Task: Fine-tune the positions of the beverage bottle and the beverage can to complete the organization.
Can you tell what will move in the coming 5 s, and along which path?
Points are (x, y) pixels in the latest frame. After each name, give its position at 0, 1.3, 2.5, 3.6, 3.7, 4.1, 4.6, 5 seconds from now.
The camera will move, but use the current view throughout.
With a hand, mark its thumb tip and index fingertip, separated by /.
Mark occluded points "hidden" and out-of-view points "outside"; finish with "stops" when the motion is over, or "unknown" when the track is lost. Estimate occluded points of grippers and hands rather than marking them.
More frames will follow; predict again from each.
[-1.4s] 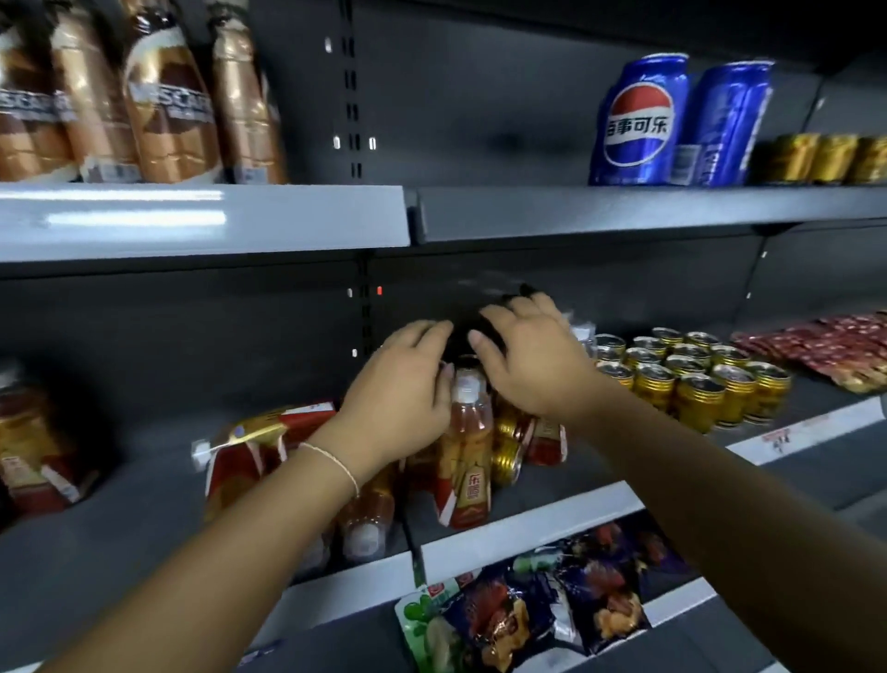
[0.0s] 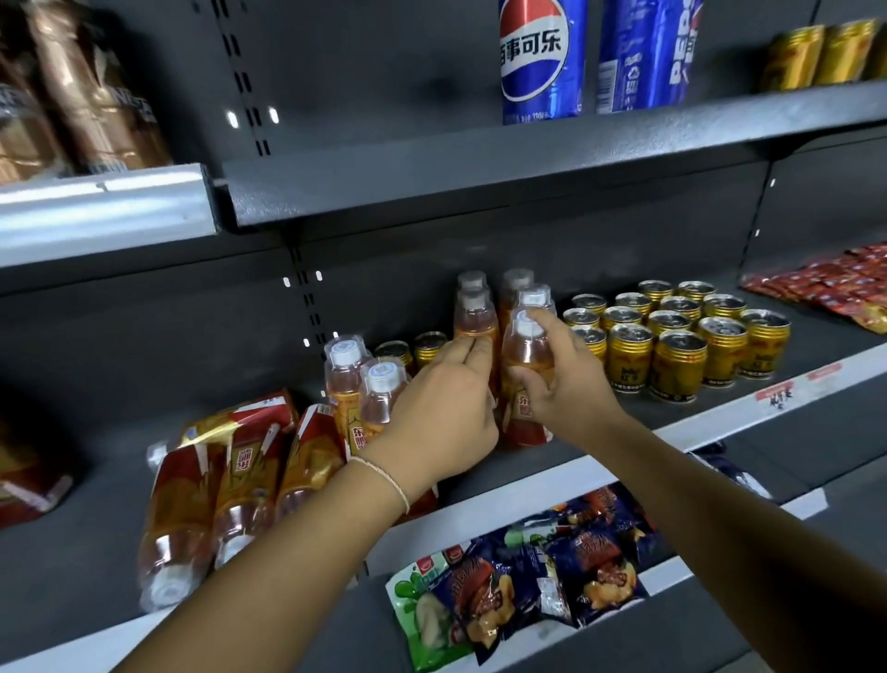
amber drink bottle with gold and red label: (527, 382) outside outside outside stops
amber drink bottle with gold and red label: (384, 413) (384, 413) (384, 413) (384, 413) (384, 413) (384, 413) (384, 449) (349, 440)
left hand: (482, 389)/(485, 323) outside outside outside outside (264, 424)/(252, 363) (326, 437)/(318, 361) (297, 465)/(306, 410)
right hand: (515, 367)/(532, 307) outside outside (77, 477)/(111, 420) (121, 449)/(150, 391) (317, 367)/(335, 317) (355, 428)/(357, 354) (313, 403)/(316, 333)

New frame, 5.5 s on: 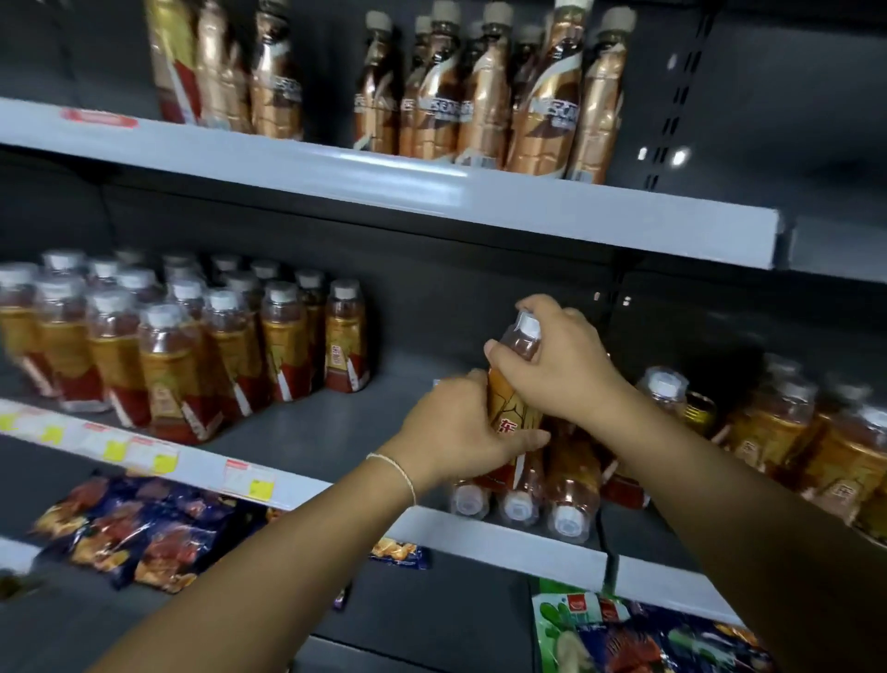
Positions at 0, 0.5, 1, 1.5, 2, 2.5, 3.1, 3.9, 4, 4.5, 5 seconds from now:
amber drink bottle with gold and red label: (513, 400) (319, 396) (265, 378) (314, 357) (326, 345) (325, 348) (329, 354) stops
amber drink bottle with gold and red label: (649, 423) (649, 423) (649, 423) (649, 423) (649, 423) (649, 423) (649, 423) (652, 446) (655, 447) (678, 426) (574, 402)
left hand: (548, 432)/(500, 397) (366, 409)/(327, 401) (298, 398)/(265, 383) (336, 376)/(306, 364) (343, 370)/(317, 359) (343, 370)/(319, 372) (487, 383)/(475, 368) (596, 463)/(593, 417) (593, 468)/(587, 415) (612, 456)/(606, 409) (588, 443)/(564, 399)
right hand: (486, 341)/(516, 300) (332, 340)/(351, 300) (316, 376)/(335, 341) (354, 382)/(370, 352) (366, 387)/(385, 360) (417, 386)/(434, 356) (613, 378)/(627, 338) (633, 416)/(644, 361) (636, 417)/(647, 362) (657, 390)/(676, 336) (549, 345)/(577, 300)

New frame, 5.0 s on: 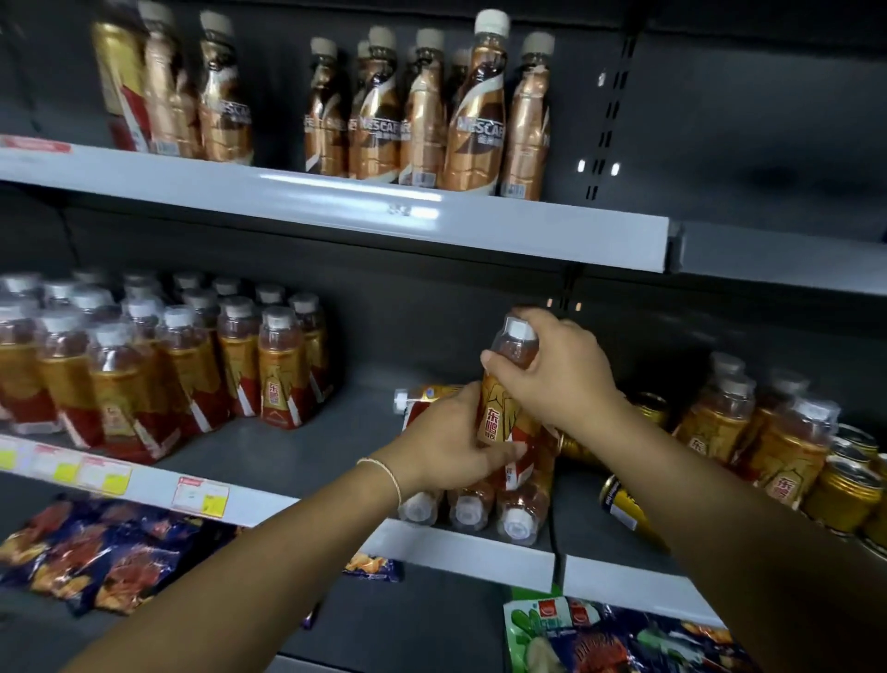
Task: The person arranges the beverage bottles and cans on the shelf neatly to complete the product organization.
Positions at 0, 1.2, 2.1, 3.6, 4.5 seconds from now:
amber drink bottle with gold and red label: (509, 405) (211, 392) (232, 377) hidden hidden
amber drink bottle with gold and red label: (790, 455) hidden hidden (797, 463) (672, 428)
left hand: (523, 444)/(503, 403) (231, 408)/(201, 414) (250, 399)/(217, 414) (734, 460)/(729, 412) (693, 452)/(653, 394)
right hand: (484, 350)/(512, 306) (238, 379)/(254, 340) (301, 401)/(317, 363) (771, 427)/(785, 396) (642, 366)/(660, 345)

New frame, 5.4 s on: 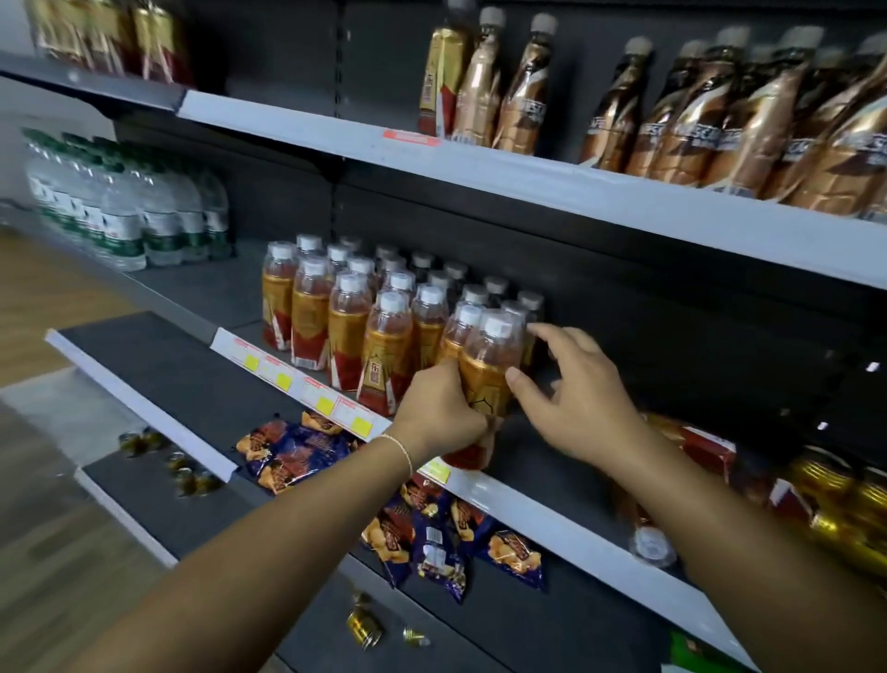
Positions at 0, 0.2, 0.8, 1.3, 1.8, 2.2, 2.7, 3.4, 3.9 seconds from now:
amber drink bottle with gold and red label: (482, 389) (453, 371) (457, 380) stops
left hand: (502, 417)/(470, 380) (473, 399)/(433, 366) (469, 407)/(439, 370) (458, 414)/(442, 403) (714, 452)/(703, 419) outside outside outside outside
right hand: (510, 370)/(529, 320) (505, 383)/(519, 337) (521, 413)/(531, 374) (557, 422)/(565, 380) (776, 469)/(787, 433) outside outside outside outside

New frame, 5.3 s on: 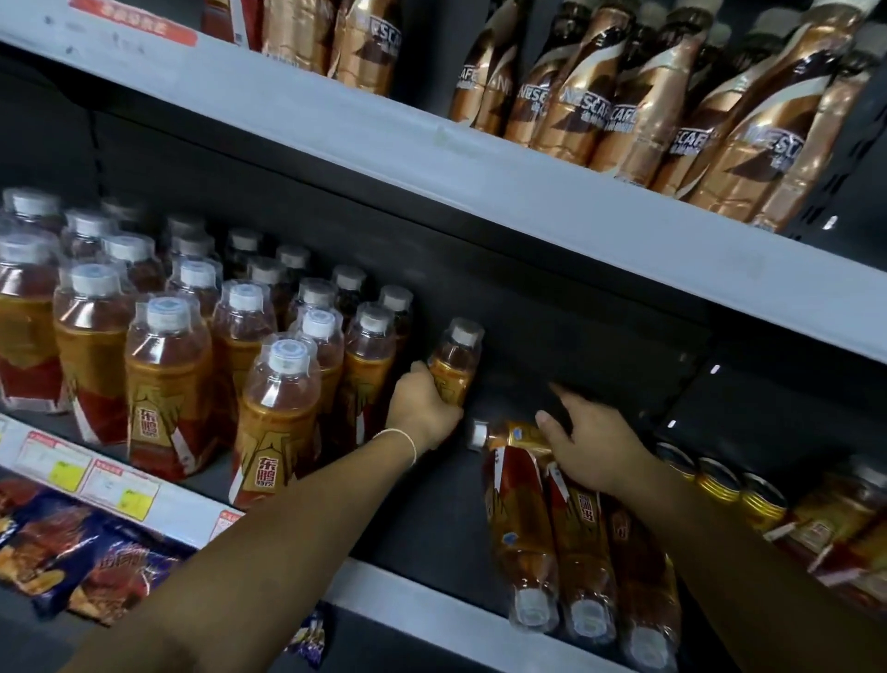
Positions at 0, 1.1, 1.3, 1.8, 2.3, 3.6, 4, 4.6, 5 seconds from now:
amber drink bottle with gold and red label: outside outside outside outside outside (794, 507) (618, 455) (426, 409) (425, 392)
left hand: (460, 410)/(435, 378) (484, 405)/(472, 409) (600, 425)/(579, 420) (863, 537)/(847, 506) (872, 565)/(867, 508) (833, 559)/(750, 489) (641, 503)/(591, 447) (455, 431)/(412, 391) (450, 425)/(405, 384)
right hand: (538, 408)/(552, 378) (654, 445)/(660, 413) (716, 469)/(719, 443) outside (886, 522)/outside (779, 443)/(811, 471) (675, 390)/(652, 408) (560, 429)/(568, 389) (583, 447)/(600, 405)

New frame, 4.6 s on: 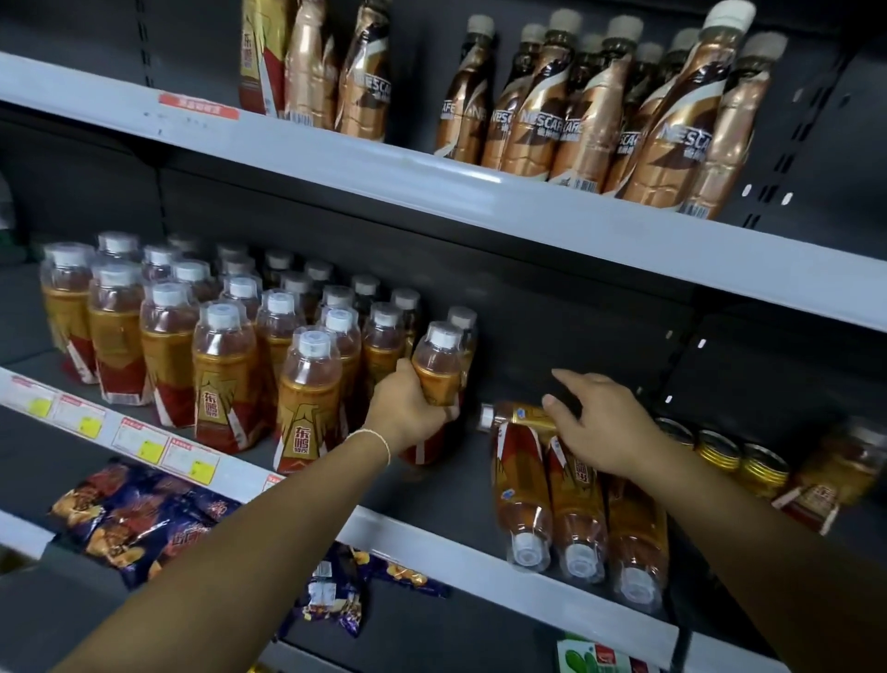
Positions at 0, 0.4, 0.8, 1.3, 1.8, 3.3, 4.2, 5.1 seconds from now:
amber drink bottle with gold and red label: (832, 479) (832, 479) (832, 479) (832, 479) (832, 479) (861, 496) (454, 439) (396, 395)
left hand: (458, 406)/(419, 374) (456, 404)/(415, 371) (453, 403)/(411, 381) (527, 420)/(516, 425) (777, 475)/(769, 434) outside/(848, 495) (476, 462)/(448, 454) (417, 421)/(374, 396)
right hand: (545, 395)/(554, 364) (570, 414)/(587, 378) (590, 429)/(607, 392) (665, 447)/(678, 412) (827, 487)/(835, 459) (861, 431)/outside (502, 375)/(509, 341) (464, 422)/(466, 383)

